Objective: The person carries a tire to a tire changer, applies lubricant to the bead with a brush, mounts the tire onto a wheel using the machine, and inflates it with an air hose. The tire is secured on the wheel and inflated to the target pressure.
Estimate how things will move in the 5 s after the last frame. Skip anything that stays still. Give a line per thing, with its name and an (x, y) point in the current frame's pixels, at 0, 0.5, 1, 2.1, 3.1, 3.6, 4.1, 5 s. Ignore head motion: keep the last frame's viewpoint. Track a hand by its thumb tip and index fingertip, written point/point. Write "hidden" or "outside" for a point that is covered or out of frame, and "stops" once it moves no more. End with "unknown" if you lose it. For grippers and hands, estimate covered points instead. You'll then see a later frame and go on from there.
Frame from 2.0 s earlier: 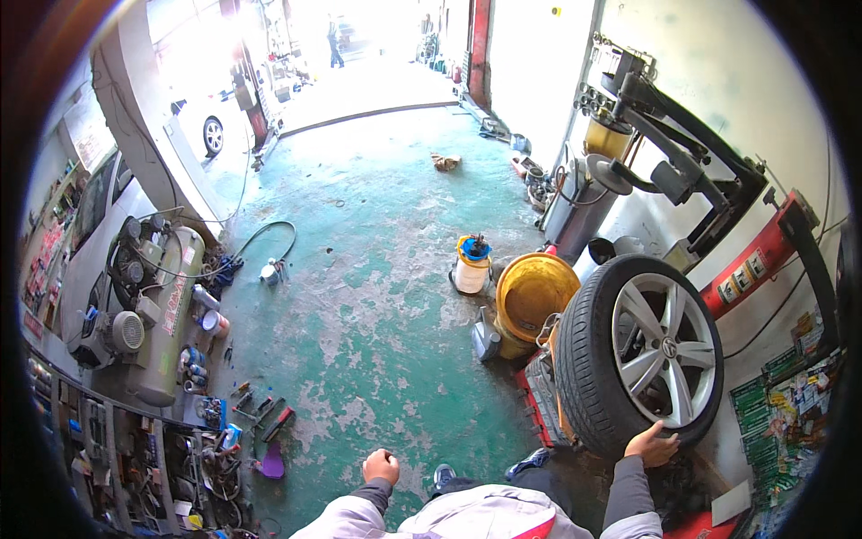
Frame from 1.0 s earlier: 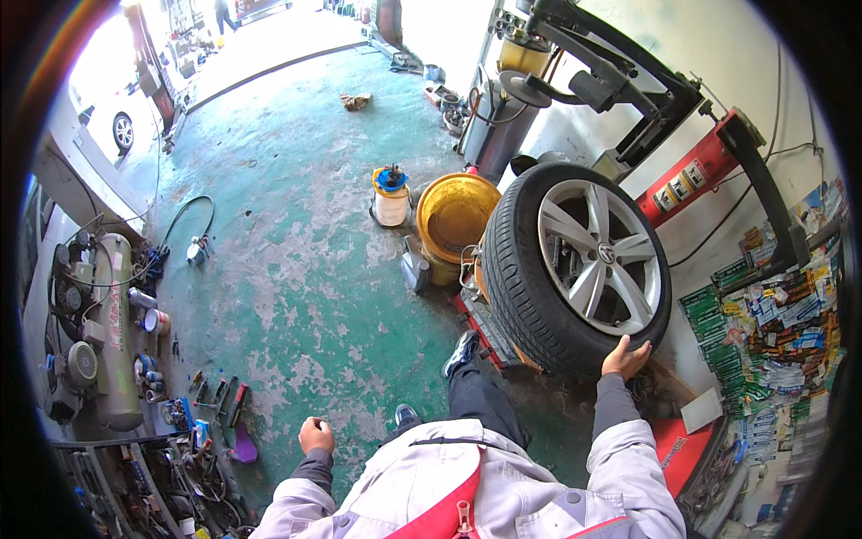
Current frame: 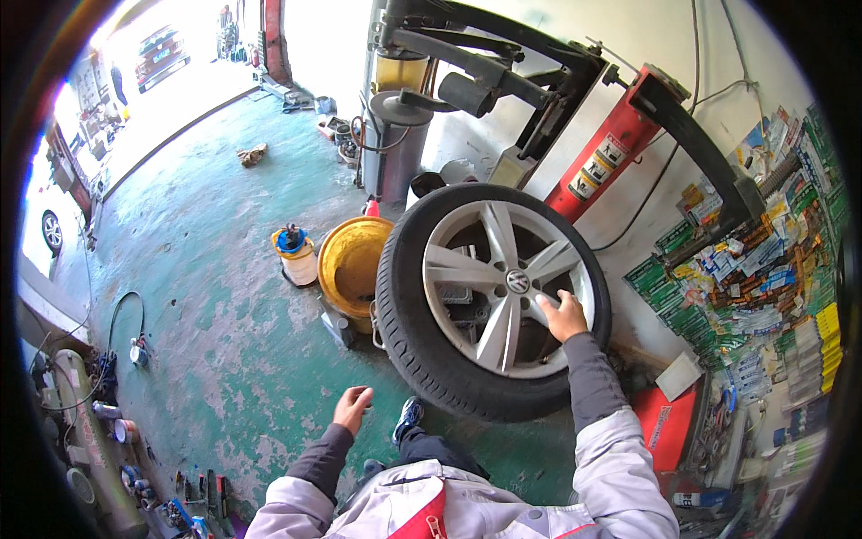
car wheel with black tire and silver rim: (494, 299) (515, 309) (533, 314) (531, 323) (503, 284) (487, 250) (487, 250) hidden
left hand: (366, 391)/(366, 390) (406, 368)/(434, 369) (450, 371)/(454, 371) (377, 376)/(423, 376) (372, 404)/(360, 410) outside outside (198, 493)/(203, 496)
right hand: (541, 300)/(562, 294) (538, 285)/(556, 302) (562, 274)/(581, 292) (529, 293)/(557, 309) (503, 342)/(509, 319) (443, 396)/(433, 380) (453, 397)/(439, 373) (208, 310)/(223, 303)

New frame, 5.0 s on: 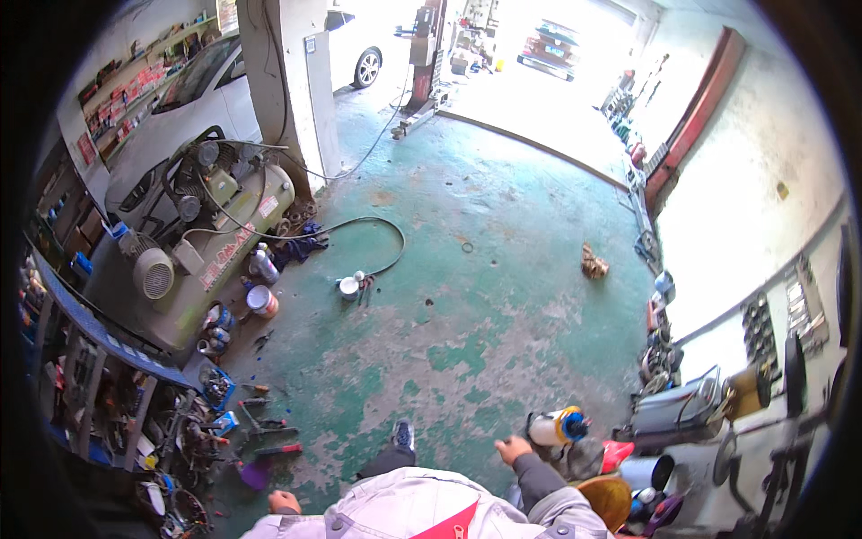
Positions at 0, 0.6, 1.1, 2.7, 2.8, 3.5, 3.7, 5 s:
left hand: (288, 489)/(287, 493) (409, 270)/(405, 272) (417, 237)/(412, 242) (516, 90)/(514, 92) (515, 92)/(513, 94) (501, 91)/(499, 93) (500, 77)/(497, 79) (493, 56)/(492, 58)
right hand: (491, 444)/(503, 445) (531, 391)/(534, 397) (563, 222)/(565, 229) (564, 143)/(565, 149) (562, 142)/(563, 147) (546, 93)/(548, 97) (555, 106)/(557, 110) (521, 70)/(522, 73)

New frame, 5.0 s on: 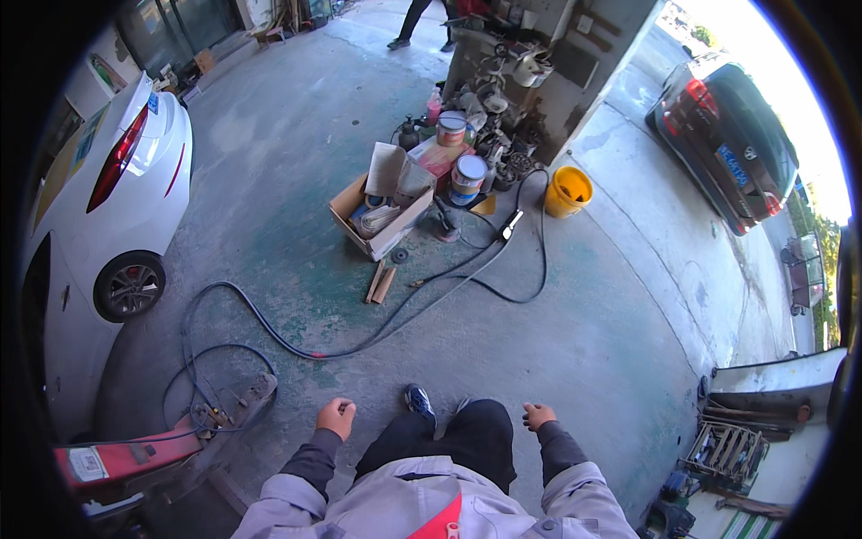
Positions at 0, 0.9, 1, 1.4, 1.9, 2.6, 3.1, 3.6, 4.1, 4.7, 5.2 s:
black tire inflator gun with gauge and short hose: (506, 230) (506, 230) (506, 230) (505, 231) (501, 246) (312, 535) outside outside hidden outside outside
left hand: (351, 409)/(349, 408) (447, 386)/(447, 393) (450, 392)/(451, 399) (452, 410)/(455, 416) (423, 477)/(425, 480) outside outside outside unknown
right hand: (523, 404)/(525, 409) (467, 276)/(466, 275) (467, 273)/(465, 271) (468, 269)/(469, 266) (483, 247)/(487, 246) (270, 516)/(288, 522) outside outside unknown

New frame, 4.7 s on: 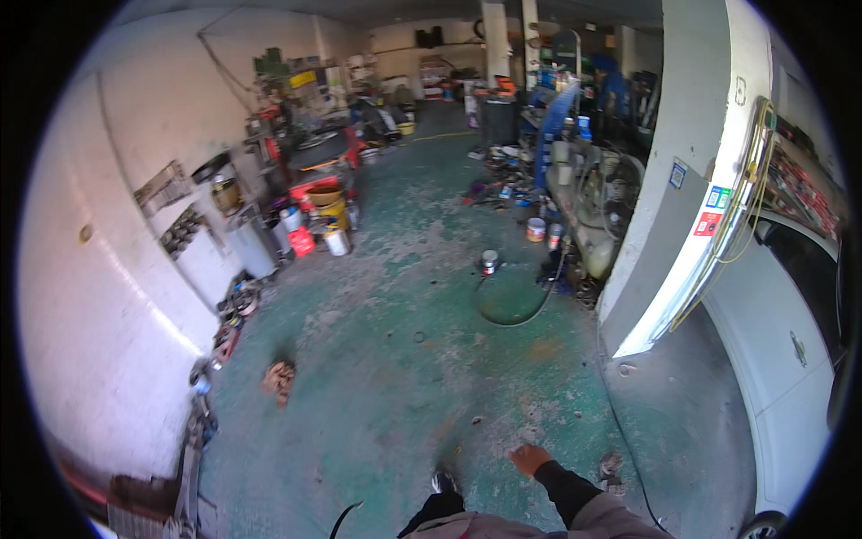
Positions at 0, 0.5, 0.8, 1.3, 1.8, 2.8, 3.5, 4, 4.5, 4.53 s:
black tire inflator gun with gauge and short hose: (342, 519) (332, 398) (337, 340) (348, 284) (375, 214) (455, 172) (438, 174) (436, 164) (462, 156) (464, 156)
left hand: outside (336, 408)/(337, 408) (347, 337)/(346, 339) (356, 277)/(355, 282) (381, 217)/(378, 221) (454, 174)/(449, 175) (434, 179)/(433, 182) (427, 170)/(429, 174) (454, 163)/(455, 167) (455, 163)/(456, 166)
right hand: (510, 457)/(520, 456) (556, 442)/(558, 444) (515, 313)/(517, 316) (491, 280)/(494, 284) (491, 266)/(494, 271) (491, 214)/(487, 220) (500, 222)/(493, 226) (489, 225)/(491, 230) (486, 236)/(485, 242) (486, 236)/(485, 241)

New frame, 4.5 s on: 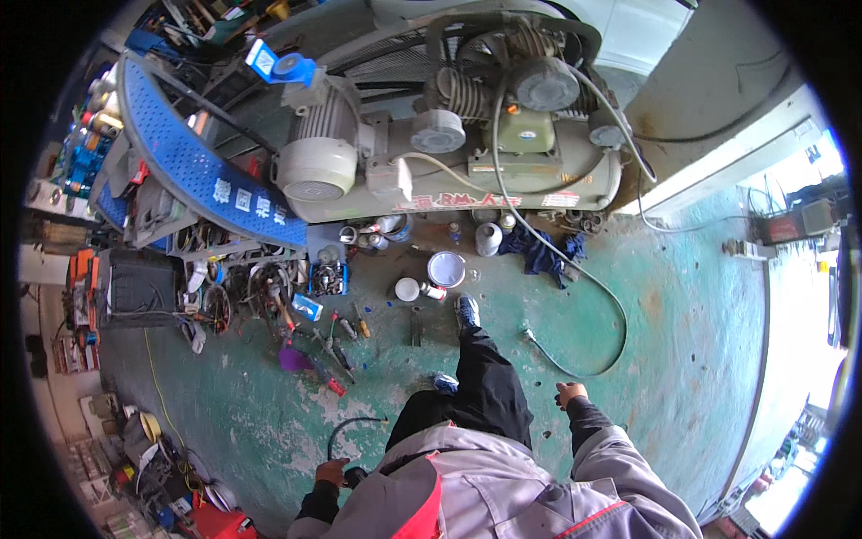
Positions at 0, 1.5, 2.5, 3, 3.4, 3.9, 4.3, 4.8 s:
black tire inflator gun with gauge and short hose: (335, 458) (347, 497) (341, 491) (355, 452) (369, 422) (342, 393) (336, 392) (330, 391)
gray air hose with metal coupler: (622, 313) (622, 313) (622, 313) (622, 313) (623, 315) (587, 278) (507, 278) (533, 280)
left hand: (344, 465)/(347, 460) (367, 514)/(367, 502) (361, 507)/(359, 502) (356, 458)/(353, 458) (365, 425)/(360, 426) (371, 400)/(368, 401) (368, 391)/(365, 392) (358, 391)/(355, 393)
right hand: (554, 389)/(557, 388) (518, 374)/(522, 374) (518, 398)/(524, 403) (522, 359)/(530, 356) (525, 348)/(532, 344) (531, 275)/(541, 275) (481, 121)/(495, 121) (642, 100)/(644, 114)

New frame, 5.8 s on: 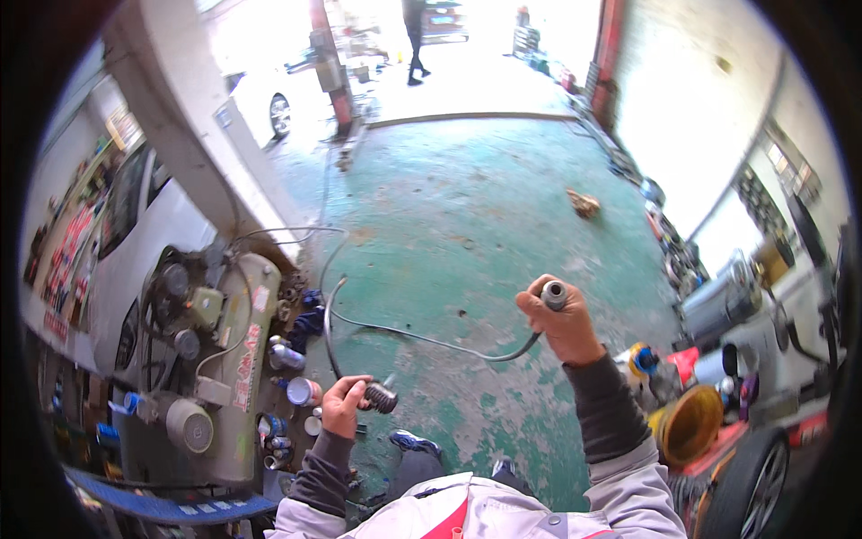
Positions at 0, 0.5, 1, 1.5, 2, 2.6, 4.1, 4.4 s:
black tire inflator gun with gauge and short hose: (369, 393) (636, 440) (636, 533) outside hidden hidden hidden hidden
gray air hose with metal coupler: (428, 340) (485, 403) (559, 488) outside outside outside outside outside
left hand: (360, 385)/(368, 381) (625, 480)/(626, 453) outside unknown
right hand: (520, 295)/(530, 306) (699, 439)/(683, 450) outside outside unknown

